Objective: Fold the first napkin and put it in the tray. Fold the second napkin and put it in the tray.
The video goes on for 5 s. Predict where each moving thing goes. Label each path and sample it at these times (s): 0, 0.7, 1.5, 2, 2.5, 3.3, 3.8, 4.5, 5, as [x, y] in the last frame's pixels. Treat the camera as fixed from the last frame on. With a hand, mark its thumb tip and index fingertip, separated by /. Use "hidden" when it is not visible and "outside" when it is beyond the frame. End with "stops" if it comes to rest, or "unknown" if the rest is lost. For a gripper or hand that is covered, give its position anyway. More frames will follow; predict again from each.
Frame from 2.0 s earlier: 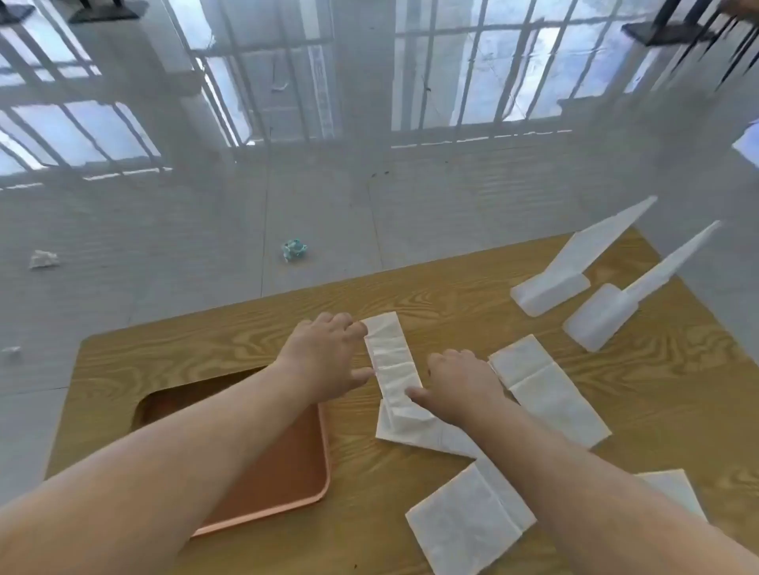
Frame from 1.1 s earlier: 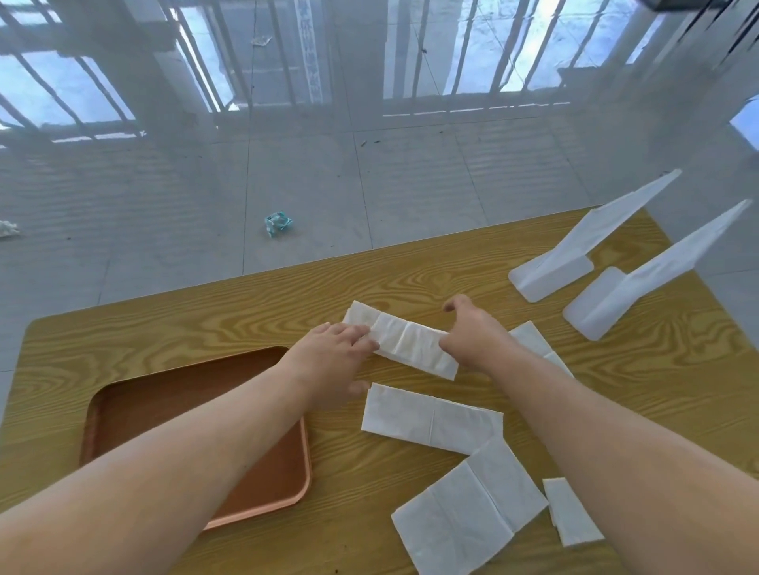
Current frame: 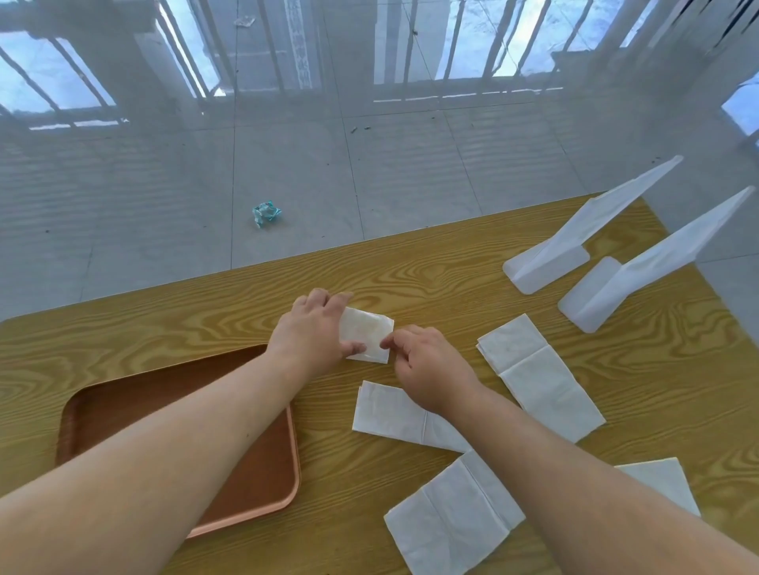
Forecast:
white paper napkin: [363, 334] [370, 344] [210, 403] [161, 456] [166, 446] stops
white paper napkin: [413, 417] [413, 417] [413, 417] [413, 417] [413, 417] [406, 388] [401, 383] [415, 383] [418, 381]
left hand: [366, 343]/[344, 294] [357, 344]/[359, 328] [193, 387]/[202, 389] [148, 438]/[120, 462] [265, 425]/[265, 391] [371, 392]/[347, 371] [352, 381]/[350, 370] [409, 385]/[368, 358] [403, 387]/[395, 373]
right hand: [400, 348]/[382, 340] [383, 354]/[382, 333] [243, 389]/[237, 401] [205, 437]/[219, 448] [305, 405]/[320, 411] [423, 409]/[418, 386] [440, 418]/[426, 384] [467, 407]/[452, 385] [436, 388]/[438, 354]

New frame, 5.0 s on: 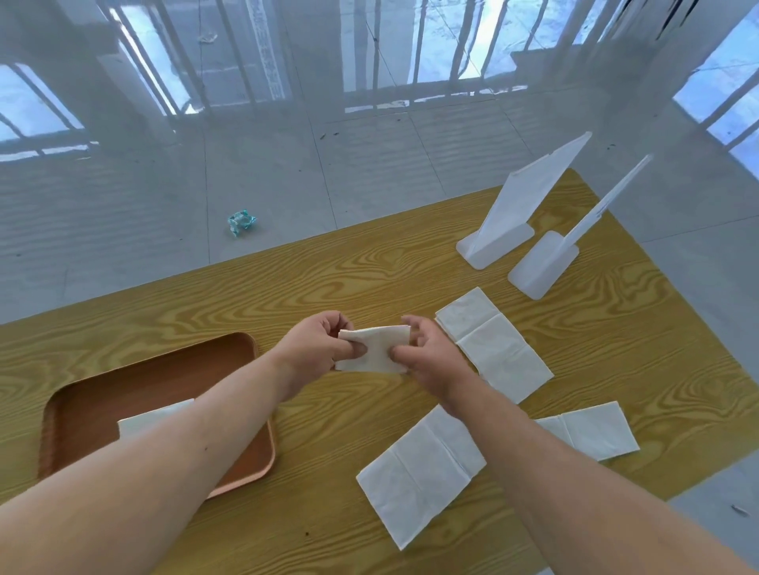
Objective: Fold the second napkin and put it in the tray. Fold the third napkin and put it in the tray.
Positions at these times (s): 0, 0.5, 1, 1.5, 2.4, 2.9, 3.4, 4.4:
white paper napkin: [375, 349] [221, 391] [161, 432] [165, 433] [157, 434] stops
white paper napkin: [421, 472] [421, 472] [421, 472] [421, 472] [432, 442] [371, 389] [367, 395] [371, 375]
left hand: [362, 356]/[352, 342] [181, 394]/[184, 401] [122, 433]/[109, 453] [126, 435]/[117, 444] [399, 477]/[417, 445] [340, 409]/[351, 362] [342, 435]/[347, 391] [353, 396]/[337, 403]
right hand: [391, 353]/[395, 326] [240, 389]/[241, 401] [182, 423]/[196, 437] [193, 416]/[212, 430] [448, 382]/[465, 414] [396, 388]/[385, 368] [381, 413]/[378, 403] [390, 393]/[401, 409]

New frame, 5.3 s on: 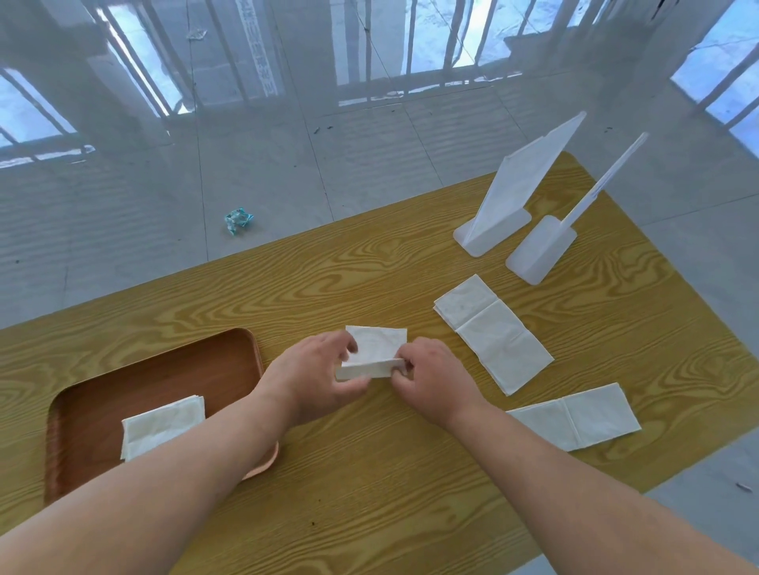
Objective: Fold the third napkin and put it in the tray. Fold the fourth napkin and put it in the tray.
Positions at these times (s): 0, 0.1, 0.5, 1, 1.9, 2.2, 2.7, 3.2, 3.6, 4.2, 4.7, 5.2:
white paper napkin: [374, 352] [371, 346] [375, 340] [383, 333] [315, 350] [245, 375] [150, 432] [149, 437] [157, 431] stops
white paper napkin: [493, 334] [493, 334] [493, 334] [493, 334] [493, 334] [493, 334] [493, 334] [493, 334] [493, 334] [470, 325] [359, 349] [361, 363]
left hand: [368, 377]/[357, 353] [368, 370]/[348, 328] [367, 345]/[341, 323] [375, 338]/[364, 315] [301, 343]/[298, 356] [226, 370]/[226, 382] [131, 428]/[114, 447] [132, 437]/[110, 453] [264, 380]/[242, 392] [412, 362]/[414, 318] [327, 368]/[320, 334] [323, 365]/[309, 361]
right hand: [395, 369]/[400, 376] [397, 353]/[404, 364] [402, 348]/[401, 346] [401, 345]/[406, 330] [340, 339]/[343, 353] [275, 365]/[278, 379] [186, 416]/[201, 426] [191, 417]/[203, 432] [304, 359]/[316, 346] [440, 357]/[447, 329] [371, 376]/[357, 350] [380, 386]/[363, 363]

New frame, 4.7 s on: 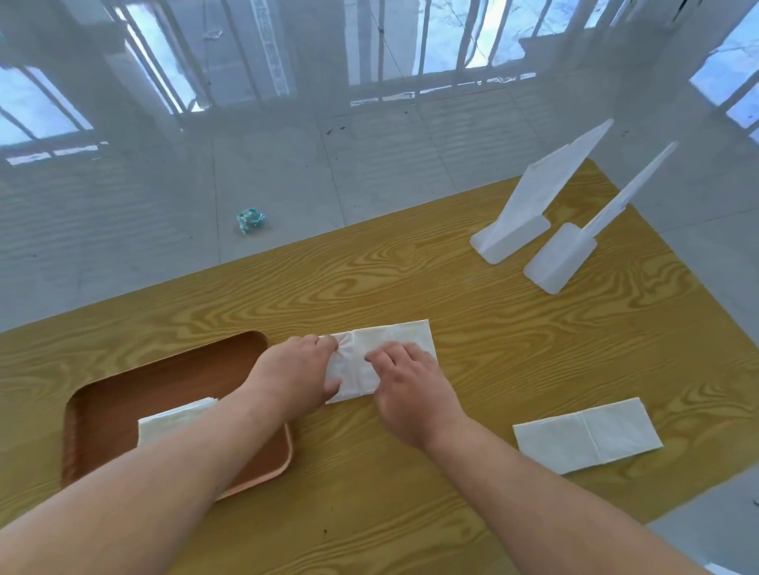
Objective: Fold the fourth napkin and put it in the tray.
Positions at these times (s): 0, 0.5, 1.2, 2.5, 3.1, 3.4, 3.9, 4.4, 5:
white paper napkin: [374, 356] [375, 370] [377, 369] [394, 379] [346, 369] [270, 383] [198, 423] [198, 426] [174, 430]
left hand: [341, 374]/[334, 339] [337, 371]/[324, 367] [361, 350]/[330, 347] [381, 390]/[370, 382] [320, 365]/[314, 373] [230, 380]/[229, 393] [149, 425]/[135, 447] [151, 430]/[134, 447] [259, 391]/[237, 414]
right hand: [386, 384]/[371, 357] [395, 394]/[377, 370] [415, 393]/[400, 374] [422, 393]/[405, 365] [365, 368]/[366, 377] [288, 383]/[286, 394] [206, 415]/[218, 429] [205, 418]/[218, 429] [314, 378]/[332, 402]

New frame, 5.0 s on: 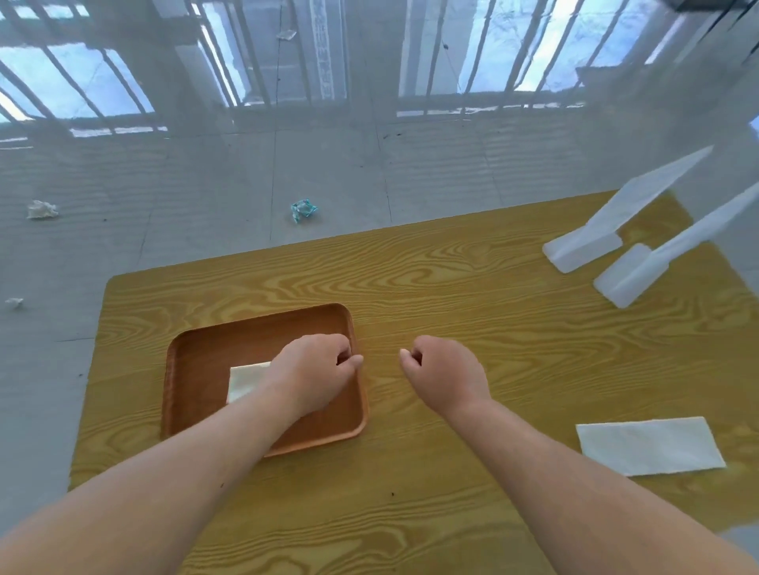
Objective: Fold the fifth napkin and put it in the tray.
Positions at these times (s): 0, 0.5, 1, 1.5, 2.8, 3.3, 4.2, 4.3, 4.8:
white paper napkin: [650, 446] [646, 445] [586, 409] [451, 346] [430, 359] [440, 340] [438, 336] [435, 335] [428, 350]
left hand: [357, 353]/[336, 370] [613, 469]/[629, 431] [564, 463]/[575, 417] [450, 430]/[434, 391] [449, 410]/[441, 400] [462, 318]/[447, 320] [452, 379]/[446, 351] [452, 385]/[443, 354] [434, 367]/[436, 336]
right hand: [408, 349]/[422, 373] [638, 416]/[642, 394] [615, 423]/[618, 391] [467, 382]/[448, 346] [471, 378]/[452, 366] [466, 369]/[461, 361] [470, 357]/[463, 340] [471, 360]/[460, 346] [478, 368]/[460, 348]

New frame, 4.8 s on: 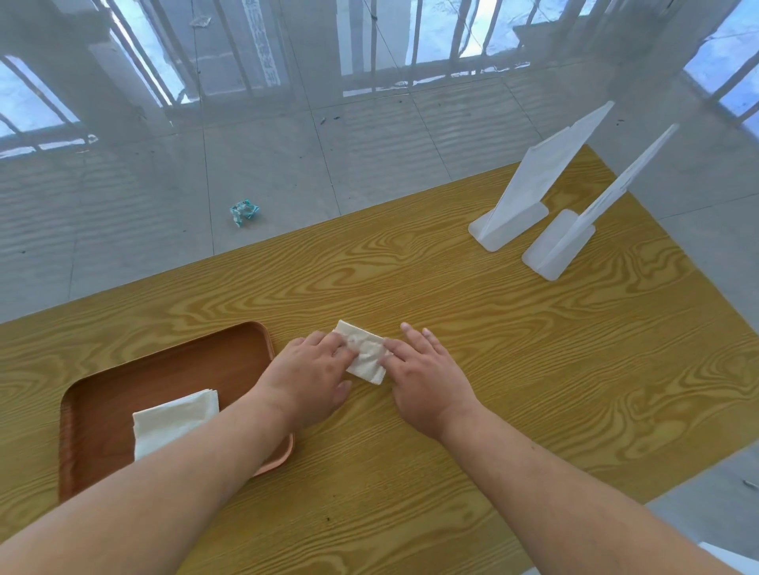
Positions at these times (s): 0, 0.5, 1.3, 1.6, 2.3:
white paper napkin: [362, 352] [364, 360] [341, 366] [281, 378] [170, 421]
left hand: [353, 378]/[356, 343] [355, 372]/[334, 343] [322, 362]/[320, 378] [260, 375]/[248, 398] [142, 422]/[134, 450]
right hand: [398, 371]/[381, 352] [399, 385]/[388, 352] [367, 363]/[368, 371] [310, 370]/[315, 385] [202, 409]/[209, 425]

